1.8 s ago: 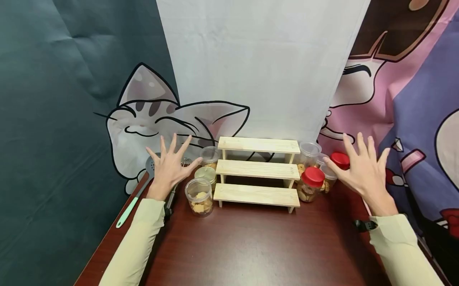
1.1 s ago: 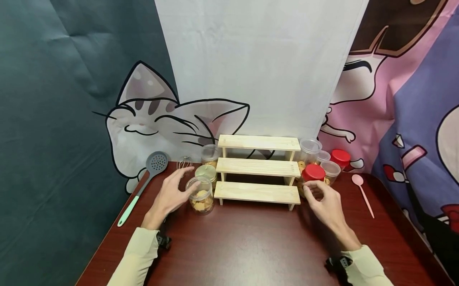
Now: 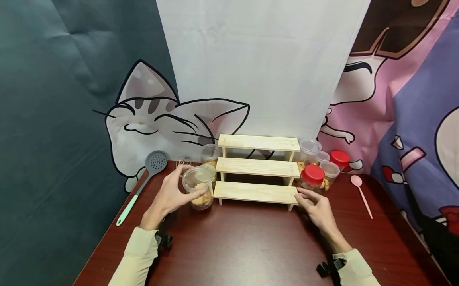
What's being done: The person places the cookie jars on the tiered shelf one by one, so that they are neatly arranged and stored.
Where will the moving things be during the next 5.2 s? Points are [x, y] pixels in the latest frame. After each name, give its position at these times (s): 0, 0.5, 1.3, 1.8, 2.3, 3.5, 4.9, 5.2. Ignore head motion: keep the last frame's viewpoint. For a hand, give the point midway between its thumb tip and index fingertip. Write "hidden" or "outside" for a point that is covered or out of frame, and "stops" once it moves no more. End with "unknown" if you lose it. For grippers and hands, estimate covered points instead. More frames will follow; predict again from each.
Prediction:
wide clear cookie jar: [199, 189] [224, 174] [256, 144] [266, 132] [269, 130] [289, 129] stops
left hand: [199, 180] [224, 165] [256, 137] [268, 124] [269, 122] [285, 133] [206, 171] [207, 175]

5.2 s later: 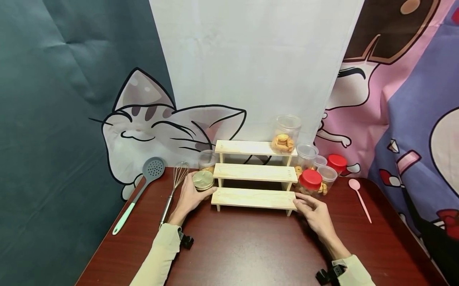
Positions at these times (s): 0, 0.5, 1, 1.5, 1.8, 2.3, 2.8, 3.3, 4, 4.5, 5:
gold-lidded cookie jar: [203, 184] [201, 183] [193, 175] [192, 154] [207, 149] [236, 147] [252, 139] [252, 136] stops
left hand: [205, 181] [202, 180] [192, 168] [192, 151] [208, 145] [238, 141] [254, 133] [254, 131] [252, 138] stops

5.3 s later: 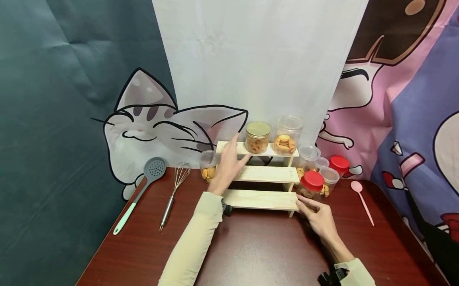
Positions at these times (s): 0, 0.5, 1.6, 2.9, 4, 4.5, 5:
cookie tub with translucent lid: [209, 166] [209, 166] [207, 166] [205, 132] [229, 133] stops
left hand: [243, 143] [206, 149] [206, 165] [203, 132] [226, 138] [226, 143] [220, 146]

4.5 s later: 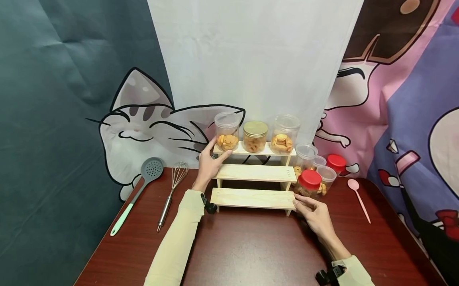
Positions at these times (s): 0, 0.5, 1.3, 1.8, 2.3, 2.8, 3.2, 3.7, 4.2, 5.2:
red-lidded cookie jar: [308, 185] [308, 185] [308, 185] [307, 187] [312, 179] [310, 163] [283, 158] [254, 157] [240, 158] [239, 158]
left hand: [224, 142] [218, 146] [214, 192] stops
right hand: [294, 200] [294, 200] [314, 177] [307, 177] [314, 170] [315, 154] [285, 147] [253, 146] [236, 146] [245, 147]

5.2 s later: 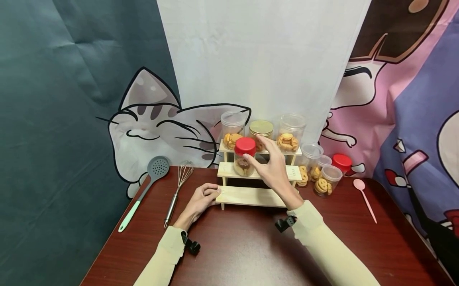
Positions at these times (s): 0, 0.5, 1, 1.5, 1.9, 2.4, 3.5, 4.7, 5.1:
small clear jar of smiley cookies: [328, 181] [328, 181] [328, 181] [328, 181] [328, 180] [330, 178] [305, 163] [264, 158] [262, 157]
right hand: [251, 145] [296, 156] [332, 164] [331, 170] [329, 174] [331, 171] [305, 153] [263, 150] [263, 150]

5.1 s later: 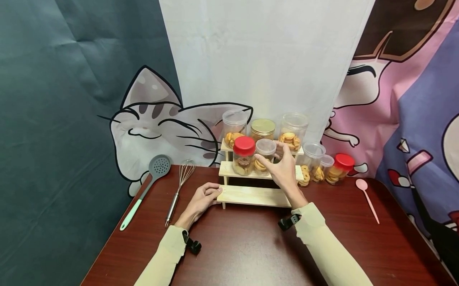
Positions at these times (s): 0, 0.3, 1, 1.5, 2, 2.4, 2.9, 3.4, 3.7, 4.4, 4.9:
red-lidded cookie jar: [339, 168] [339, 168] [339, 168] [339, 168] [340, 169] [340, 168] [340, 168] [343, 170] [344, 171] [334, 170] [308, 165]
right hand: [264, 149] [265, 152] [306, 162] [344, 161] [351, 160] [349, 160] [348, 161] [350, 162] [352, 163] [343, 160] [313, 154]

